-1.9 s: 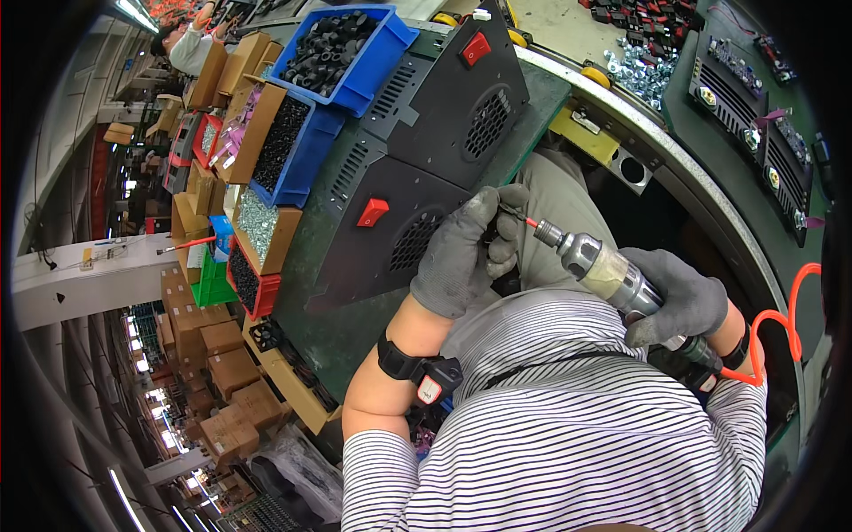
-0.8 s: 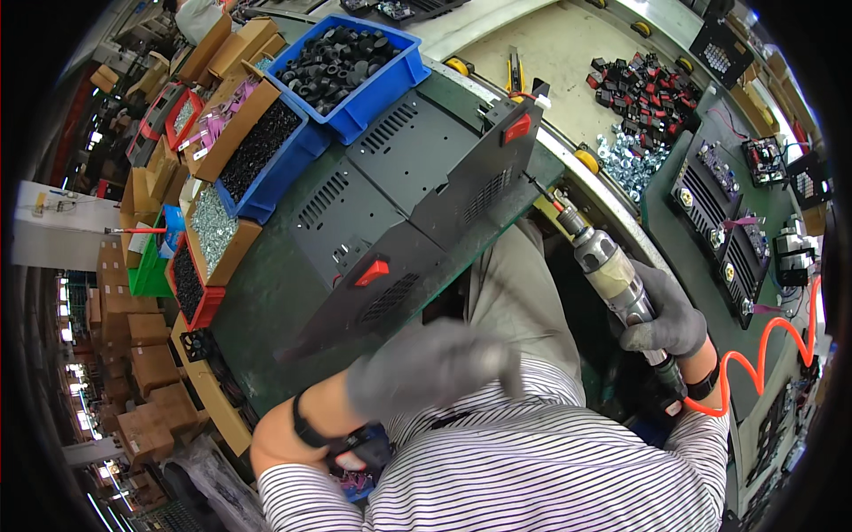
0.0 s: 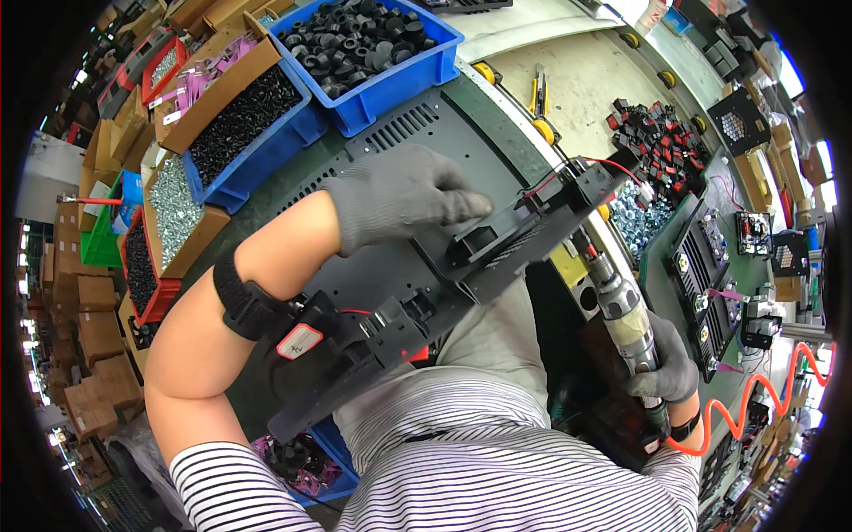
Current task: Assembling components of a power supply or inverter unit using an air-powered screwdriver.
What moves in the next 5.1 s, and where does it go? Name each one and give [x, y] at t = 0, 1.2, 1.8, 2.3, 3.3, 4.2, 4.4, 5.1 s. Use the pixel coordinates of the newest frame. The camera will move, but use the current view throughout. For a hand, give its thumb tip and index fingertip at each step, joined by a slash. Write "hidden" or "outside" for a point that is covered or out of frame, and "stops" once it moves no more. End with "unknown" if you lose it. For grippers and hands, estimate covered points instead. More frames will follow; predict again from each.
air-powered screwdriver: [626, 319] [643, 327] [660, 354] [505, 409] [525, 404] [585, 378] [570, 377] [558, 369]
left hand: [484, 207]/[461, 206] [540, 211]/[528, 229] [307, 114]/[353, 119] [239, 215]/[356, 224] [351, 217]/[413, 229] [438, 252]/[467, 250] [422, 257]/[455, 258] [431, 265]/[451, 256]
right hand: [628, 393]/[614, 332] [639, 382]/[622, 312] [655, 429]/[629, 338] [515, 508]/[472, 394] [523, 488]/[494, 384] [589, 438]/[576, 379] [572, 436]/[559, 385] [564, 431]/[542, 381]

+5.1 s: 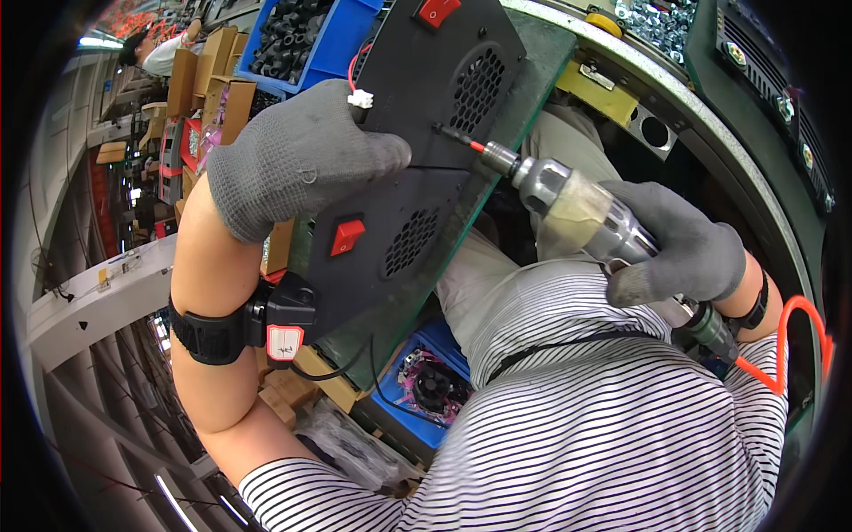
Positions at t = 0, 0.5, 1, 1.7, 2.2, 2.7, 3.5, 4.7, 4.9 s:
air-powered screwdriver: [592, 221] [618, 240] [625, 257] [625, 278] [604, 221] [584, 212] [635, 232] [640, 190] [633, 161]
left hand: [377, 161]/[399, 144] [317, 340]/[334, 272] [468, 211]/[497, 195] [481, 210]/[505, 197] [435, 310]/[368, 206] [417, 125]/[408, 130] [484, 212]/[511, 197] [541, 318]/[514, 249] [406, 140]/[350, 69]
right hand: [618, 307]/[583, 242] [640, 320]/[612, 250] [643, 336]/[615, 261] [645, 350]/[613, 280] [618, 287]/[595, 228] [595, 269]/[574, 218] [646, 313]/[623, 233] [655, 273]/[627, 190] [646, 220]/[618, 152]

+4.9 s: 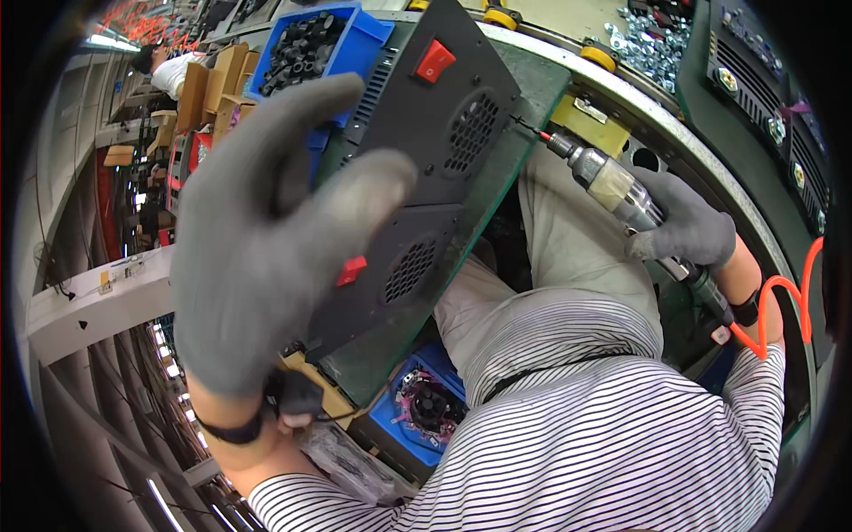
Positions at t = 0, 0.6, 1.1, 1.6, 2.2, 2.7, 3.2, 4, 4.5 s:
air-powered screwdriver: [620, 196] [611, 172] [614, 262] [582, 332] [573, 340] [556, 297] [589, 254] [634, 368] [623, 293]
black metal chassis panel with red switch: [437, 117] [437, 112] [451, 100] stops
black metal chassis panel with red switch: [386, 266] [386, 266] [386, 266] [386, 266] [386, 266] [406, 224] [400, 243] [398, 252] [414, 245]
left hand: [405, 201]/[357, 122] [420, 118]/[408, 110] [462, 293]/[495, 286] [440, 272]/[474, 259] [456, 296]/[489, 279] [429, 296]/[426, 288] [394, 237]/[404, 231] [398, 229]/[417, 243] [400, 235]/[419, 239]
right hand: [631, 253]/[607, 187] [627, 228]/[599, 180] [624, 333]/[601, 260] [593, 402]/[567, 322] [583, 413]/[561, 328] [565, 376]/[552, 288] [606, 351]/[594, 266] [631, 361]/[620, 307] [624, 364]/[608, 274]

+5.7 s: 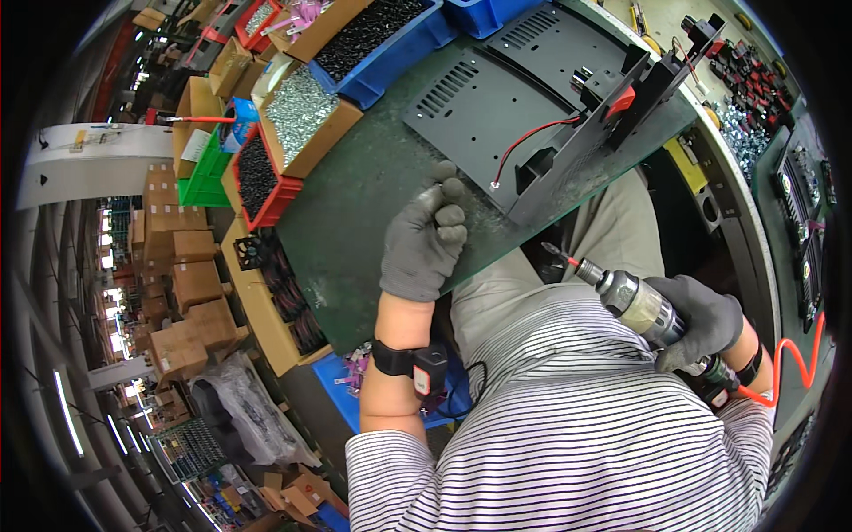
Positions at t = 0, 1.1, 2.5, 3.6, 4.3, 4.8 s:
air-powered screwdriver: [644, 310] [608, 337] [633, 299] [611, 304] [593, 306] [597, 319]
left hand: [427, 189]/[443, 166] [456, 280]/[480, 252] [526, 209]/[516, 200] [436, 201]/[459, 192] [433, 219]/[461, 204] [475, 231]/[507, 239]
right hand: [658, 377]/[632, 310] [629, 418]/[588, 342] [631, 371]/[615, 298] [618, 367]/[601, 305] [598, 374]/[580, 309] [604, 383]/[584, 319]

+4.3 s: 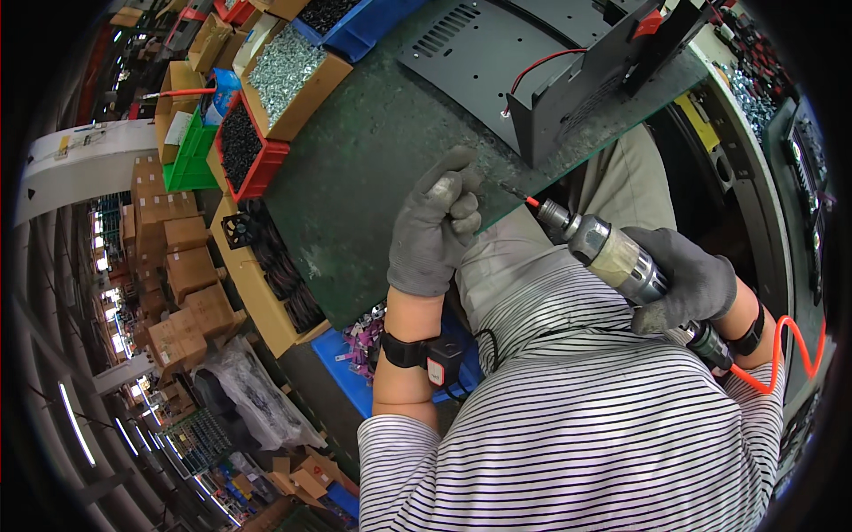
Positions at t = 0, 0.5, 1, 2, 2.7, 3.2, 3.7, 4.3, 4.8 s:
air-powered screwdriver: [620, 261] [638, 281] [678, 264] [654, 257] [650, 276] [715, 221] [706, 177] [701, 186] [749, 197]
left hand: [438, 167]/[467, 152] [489, 175]/[522, 187] [477, 155]/[495, 162] [464, 164]/[490, 158] [508, 185]/[531, 200] [490, 169]/[476, 141] [551, 117]/[540, 94] outside/[387, 15] [404, 8]/outside
right hand: [630, 336]/[606, 264] [636, 346]/[609, 276] [652, 319]/[636, 256] [650, 330]/[623, 264] [644, 347]/[611, 269] [689, 287]/[670, 230] [687, 253]/[657, 205] [690, 260]/[655, 209] [738, 266]/[719, 228]

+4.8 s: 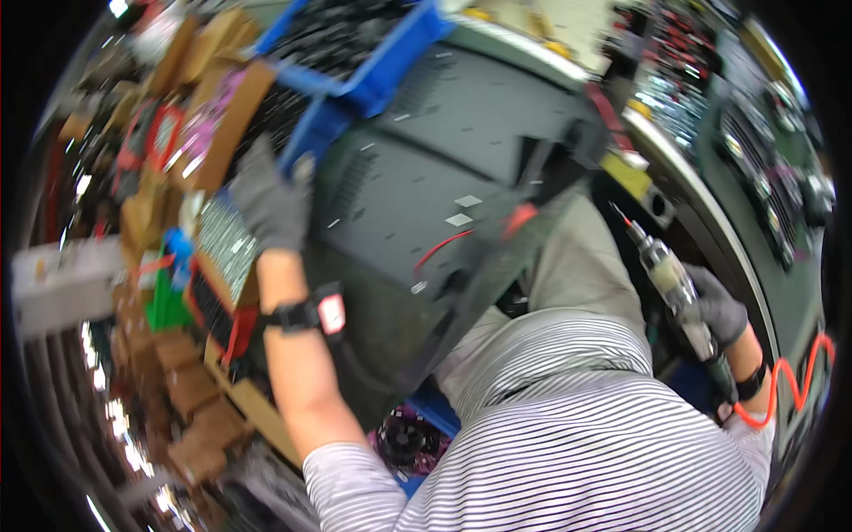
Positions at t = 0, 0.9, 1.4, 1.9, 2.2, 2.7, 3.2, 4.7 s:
air-powered screwdriver: [672, 286] [696, 226] [693, 186] [703, 194] stops
black metal chassis panel with red switch: [519, 126] [519, 126] [519, 126] [519, 126] [519, 126] [519, 126] [459, 61] [485, 157]
black metal chassis panel with red switch: [439, 239] [439, 239] [435, 251] [431, 238] [411, 236] [274, 297] [310, 341] [315, 387]
left hand: [312, 159]/[260, 137] [315, 258]/[279, 224] [432, 364]/[369, 312] [423, 309]/[404, 285] [426, 288]/[406, 260] [254, 365]/[210, 362] [279, 390]/[250, 387] [320, 408]/[311, 404]
right hand: [679, 322]/[659, 282] [698, 202]/[680, 212] [719, 195]/[686, 200] [670, 245]/[652, 248] [649, 297]/[645, 298] [645, 175]/[650, 134] [589, 19]/outside [616, 397]/[615, 389]

